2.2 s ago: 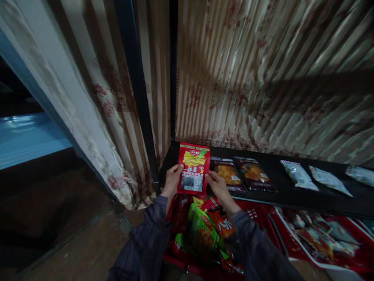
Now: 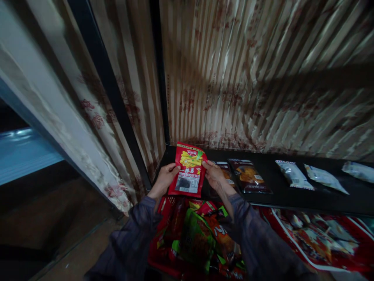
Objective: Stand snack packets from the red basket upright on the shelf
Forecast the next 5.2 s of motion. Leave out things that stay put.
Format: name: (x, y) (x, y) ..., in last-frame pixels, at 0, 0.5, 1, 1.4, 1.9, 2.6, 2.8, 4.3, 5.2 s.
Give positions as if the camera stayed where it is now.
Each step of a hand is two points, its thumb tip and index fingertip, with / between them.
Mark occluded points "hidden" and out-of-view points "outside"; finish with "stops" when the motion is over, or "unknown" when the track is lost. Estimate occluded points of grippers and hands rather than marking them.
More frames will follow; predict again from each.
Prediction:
red snack packet with yellow fries picture: (189, 170) (192, 177) (193, 171) (194, 169) (196, 170) (186, 162) (186, 159) (192, 165) (204, 163)
left hand: (183, 167)/(183, 168) (185, 173)/(184, 173) (186, 160)/(186, 160) (189, 157)/(188, 158) (190, 156)/(188, 156) (176, 151)/(177, 150) (176, 149)/(177, 148) (183, 171)/(182, 172) (199, 173)/(203, 175)
right hand: (199, 163)/(202, 162) (203, 170)/(205, 168) (202, 163)/(204, 161) (203, 159)/(206, 158) unknown

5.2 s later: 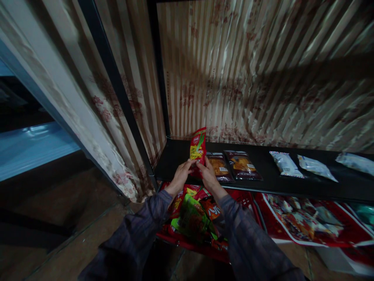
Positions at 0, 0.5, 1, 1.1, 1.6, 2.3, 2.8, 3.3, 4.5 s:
red snack packet with yellow fries picture: (198, 151) (201, 161) (196, 169) (195, 170) (194, 166) (195, 166) (194, 161) (188, 156) (185, 148)
left hand: (193, 159)/(197, 162) (183, 158)/(183, 160) (186, 155)/(183, 156) (185, 154)/(183, 155) (184, 158)/(183, 159) (187, 166)/(187, 166) (186, 169)/(185, 169) (181, 163)/(181, 163) (174, 156)/(175, 154)
right hand: (196, 161)/(198, 154) (206, 167)/(208, 164) (206, 176)/(204, 172) (205, 177)/(204, 173) (203, 173)/(203, 169) (206, 155)/(208, 156) (205, 151)/(208, 153) (197, 160)/(200, 160) unknown

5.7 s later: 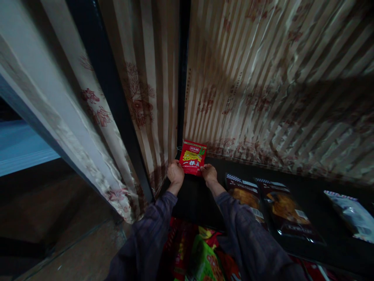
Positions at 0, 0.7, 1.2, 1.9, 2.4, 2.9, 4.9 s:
red snack packet with yellow fries picture: hidden hidden hidden hidden hidden (212, 238) (202, 241)
left hand: (178, 165)/(179, 162) (180, 164)/(181, 163) (183, 166)/(183, 163) (196, 198)/(202, 192) outside (205, 275)/(206, 259) (196, 249)/(193, 252)
right hand: (201, 167)/(201, 168) (200, 164)/(200, 164) (199, 165)/(200, 162) (202, 192)/(197, 182) outside outside (197, 253)/(199, 250)

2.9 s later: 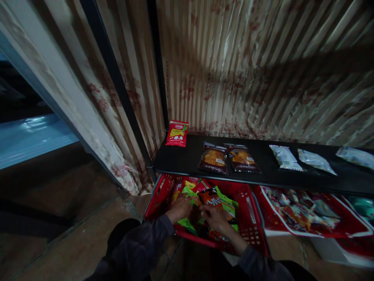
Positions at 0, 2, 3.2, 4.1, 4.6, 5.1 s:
red snack packet with yellow fries picture: (193, 186) (188, 191) (187, 204) (193, 207) (198, 206) (203, 208)
left hand: (188, 204)/(190, 199) (183, 196)/(182, 198) (183, 196)/(179, 188) (185, 197)/(187, 185) (187, 196)/(187, 187) (186, 190)/(184, 187)
right hand: (203, 213)/(197, 210) (184, 197)/(186, 197) (195, 205)/(197, 202) (200, 204)/(203, 191) (204, 199)/(205, 190) (206, 199)/(204, 189)

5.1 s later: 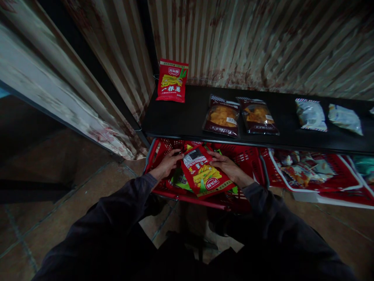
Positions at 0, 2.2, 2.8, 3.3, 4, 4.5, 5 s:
red snack packet with yellow fries picture: (205, 172) (213, 167) (212, 163) (202, 165) (196, 156) stops
left hand: (185, 155)/(182, 152) (188, 163)/(184, 160) (189, 171)/(190, 165) (191, 165)/(192, 165) (187, 156)/(188, 156) (185, 153)/(188, 153) (185, 153)/(186, 150)

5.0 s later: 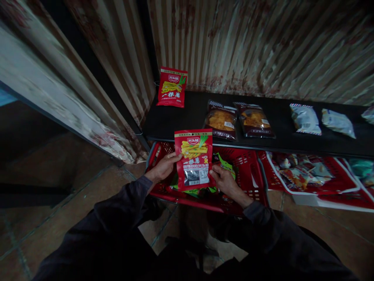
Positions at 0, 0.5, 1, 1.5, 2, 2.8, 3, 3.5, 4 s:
red snack packet with yellow fries picture: (195, 158) (190, 164) (191, 160) (194, 165) (195, 169) (193, 158) (192, 158) (191, 162) (195, 164)
left hand: (184, 156)/(185, 153) (177, 145)/(177, 145) (184, 153)/(185, 152) (189, 161)/(190, 160) (189, 160)/(190, 164) (184, 152)/(187, 154) (183, 152)/(187, 155) (186, 157)/(190, 158) (191, 165)/(195, 162)
right hand: (209, 172)/(211, 178) (204, 175)/(208, 181) (205, 173)/(209, 179) (208, 162)/(204, 160) (213, 154)/(209, 159) (209, 163)/(206, 162) (207, 165)/(203, 161) (200, 174)/(199, 162) (194, 185)/(198, 163)

